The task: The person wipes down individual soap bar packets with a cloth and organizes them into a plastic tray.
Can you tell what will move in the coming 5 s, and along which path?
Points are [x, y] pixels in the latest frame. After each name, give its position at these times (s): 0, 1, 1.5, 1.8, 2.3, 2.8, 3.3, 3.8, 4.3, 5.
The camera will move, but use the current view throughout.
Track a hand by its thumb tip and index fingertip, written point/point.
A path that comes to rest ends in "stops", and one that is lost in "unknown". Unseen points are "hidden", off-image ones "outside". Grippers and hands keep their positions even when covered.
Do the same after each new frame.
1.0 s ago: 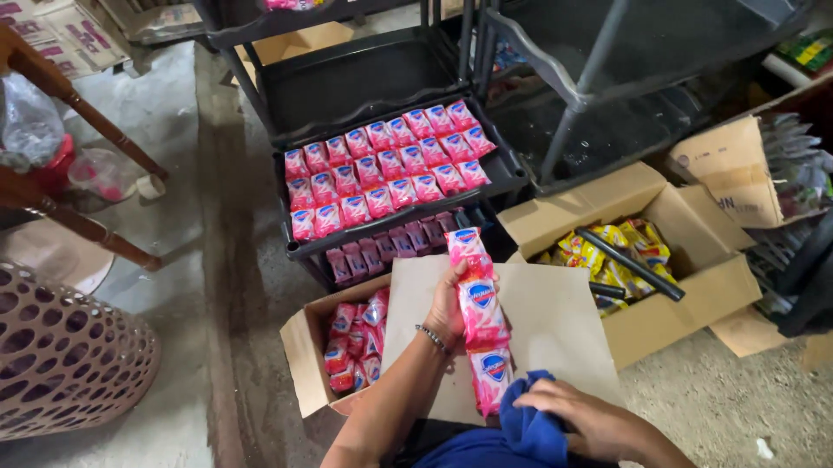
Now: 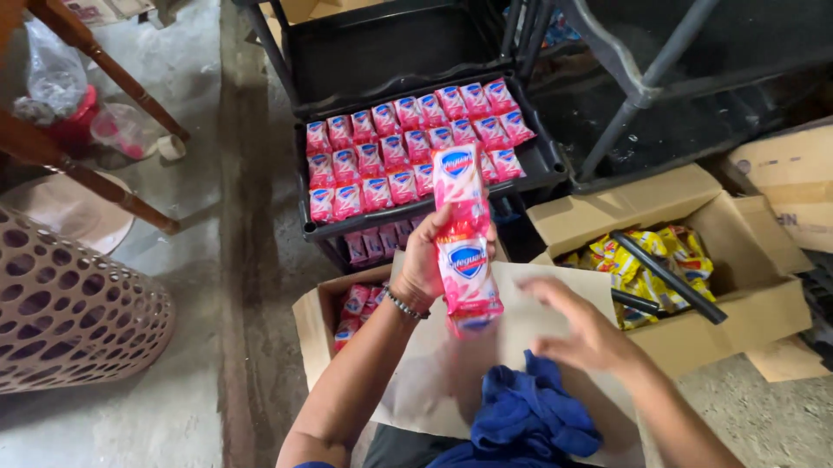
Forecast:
strip of pink soap packets: [466, 254] [483, 283] [483, 284] [510, 288] [503, 282] [507, 284] [542, 286] [590, 262] [618, 263] [507, 265]
left hand: [446, 204]/[486, 201] [461, 198]/[479, 203] [473, 218]/[501, 199] [507, 237]/[535, 221] [503, 223]/[520, 213] [520, 228]/[528, 207] [515, 246]/[537, 221] [527, 331]/[522, 321] [537, 338]/[537, 324] [506, 279]/[510, 253]
right hand: [532, 348]/[523, 294] [498, 357]/[495, 323] [487, 372]/[501, 322] [512, 326]/[522, 268] [515, 292]/[510, 267] [521, 280]/[510, 262] [565, 268]/[565, 237] [625, 264]/[611, 226] [656, 277]/[626, 242] [523, 264]/[528, 237]

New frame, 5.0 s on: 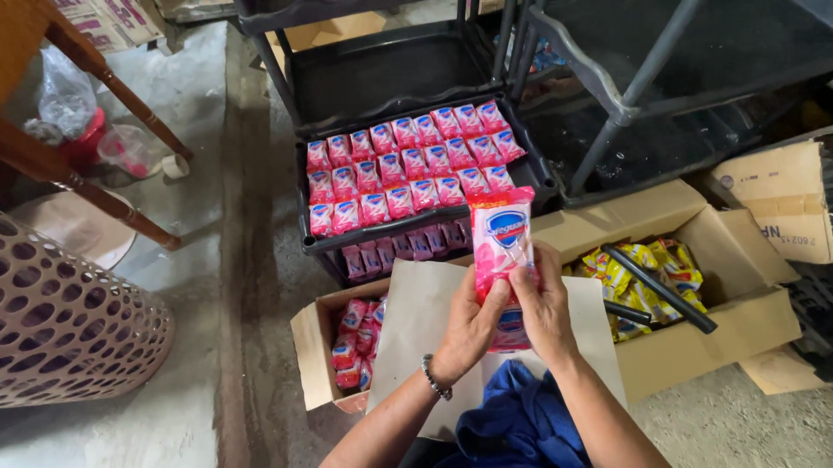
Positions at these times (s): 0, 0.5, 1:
strip of pink soap packets: [504, 270] [482, 273] [455, 255]
left hand: [503, 284]/[506, 260] [482, 275]/[478, 244] [433, 213]/[437, 196]
right hand: [518, 268]/[522, 244] [507, 315]/[507, 246] [479, 349]/[475, 312]

